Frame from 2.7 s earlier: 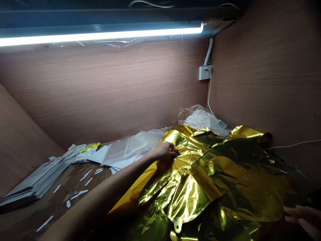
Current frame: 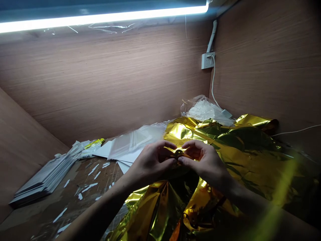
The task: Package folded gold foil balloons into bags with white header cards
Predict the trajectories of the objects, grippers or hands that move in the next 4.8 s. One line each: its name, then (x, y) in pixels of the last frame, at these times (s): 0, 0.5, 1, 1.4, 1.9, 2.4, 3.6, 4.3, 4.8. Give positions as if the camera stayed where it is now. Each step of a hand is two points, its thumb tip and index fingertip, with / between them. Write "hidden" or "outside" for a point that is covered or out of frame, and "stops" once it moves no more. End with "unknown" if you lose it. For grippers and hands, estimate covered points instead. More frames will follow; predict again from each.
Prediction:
gold foil balloon: (163, 197) (172, 180) (199, 160) (200, 165) (186, 173) (194, 191) (181, 177) (179, 172) (176, 176)
left hand: (178, 160)/(177, 151) (180, 185)/(179, 170) (177, 161)/(174, 147) (168, 173)/(179, 170) (157, 195)/(165, 198) outside/(204, 235) (178, 171)/(171, 165) (166, 180)/(160, 150) (153, 184)/(160, 173)
right hand: (179, 159)/(182, 150) (199, 137)/(203, 130) (238, 119)/(240, 119) (228, 130)/(233, 125) (207, 130)/(211, 129) (190, 152)/(191, 146) (184, 165)/(183, 164) (188, 157)/(186, 153) (191, 157)/(187, 145)

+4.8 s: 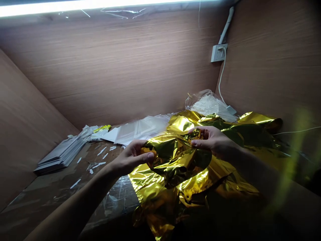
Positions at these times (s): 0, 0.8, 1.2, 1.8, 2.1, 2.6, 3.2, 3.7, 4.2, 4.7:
gold foil balloon: (176, 157) (162, 158) (155, 149) (159, 145) (160, 142) (161, 140) (159, 142) (157, 140) (158, 142) (158, 143)
left hand: (156, 161)/(162, 153) (148, 169)/(150, 146) (137, 158)/(142, 148) (142, 143)/(145, 133) (142, 145)/(145, 146) (147, 145)/(149, 135) (139, 148)/(145, 145) (136, 147)/(141, 149) (134, 150)/(142, 146) (134, 151)/(140, 148)
right hand: (190, 143)/(188, 134) (177, 151)/(176, 144) (166, 143)/(168, 137) (167, 142)/(170, 139) (170, 139)/(171, 138) (170, 139)/(170, 139) (170, 140)/(170, 140) (169, 140)/(171, 139) (169, 140)/(174, 134) (169, 141)/(174, 135)

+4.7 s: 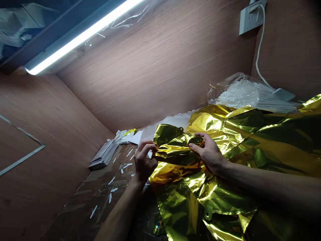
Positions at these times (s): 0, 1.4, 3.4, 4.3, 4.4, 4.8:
gold foil balloon: (176, 145) (172, 147) (171, 146) (170, 149) stops
left hand: (153, 155)/(157, 151) (150, 148)/(154, 143) (153, 149)/(151, 138) (156, 144)/(156, 142) stops
right hand: (189, 143)/(194, 135) (185, 151)/(189, 136) (189, 144)/(191, 136) (187, 147)/(187, 139) (187, 147)/(187, 140) (187, 150)/(187, 141)

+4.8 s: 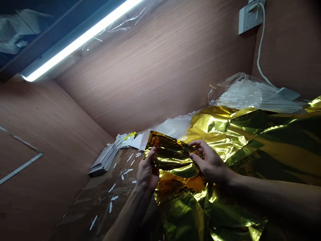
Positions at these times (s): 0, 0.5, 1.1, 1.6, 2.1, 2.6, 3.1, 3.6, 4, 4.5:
gold foil balloon: (172, 154) (171, 155) (178, 163) (173, 162) (178, 164) (180, 166) (179, 160) (179, 160) (178, 162) (178, 166)
left hand: (156, 149)/(157, 146) (166, 157)/(162, 160) (181, 171)/(178, 153) (190, 176)/(190, 164) (185, 164)/(183, 166) (176, 161)/(167, 148) (185, 171)/(189, 167) (180, 160)/(181, 166) (176, 157)/(172, 148) (174, 159)/(163, 159)
right hand: (190, 155)/(190, 145) (188, 154)/(189, 146) (189, 158)/(189, 146) (189, 159)/(189, 149) (190, 164)/(181, 164) (191, 169)/(182, 166) (191, 169)/(182, 167) (191, 169)/(181, 166) (189, 169)/(182, 166) (190, 170)/(185, 171)

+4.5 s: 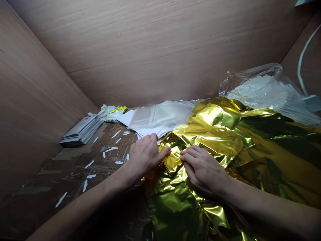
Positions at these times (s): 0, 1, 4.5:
gold foil balloon: (172, 155) (176, 156) (184, 158)
stack of clear plastic bags: (160, 116) (160, 116) (170, 115)
left hand: (169, 147)/(156, 144) (170, 153)/(173, 142) (160, 112)/(150, 111)
right hand: (187, 163)/(180, 163) (187, 165)/(181, 165) (188, 159)/(185, 158)

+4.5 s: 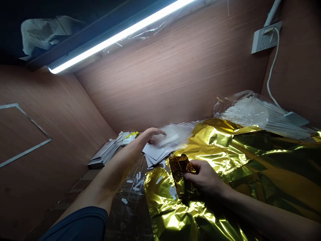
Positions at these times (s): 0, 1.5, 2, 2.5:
stack of clear plastic bags: (173, 137) (173, 136) (179, 134) (185, 133)
left hand: (166, 134)/(158, 134) (166, 130)/(161, 132) (167, 125)/(166, 126) (176, 123)/(163, 120)

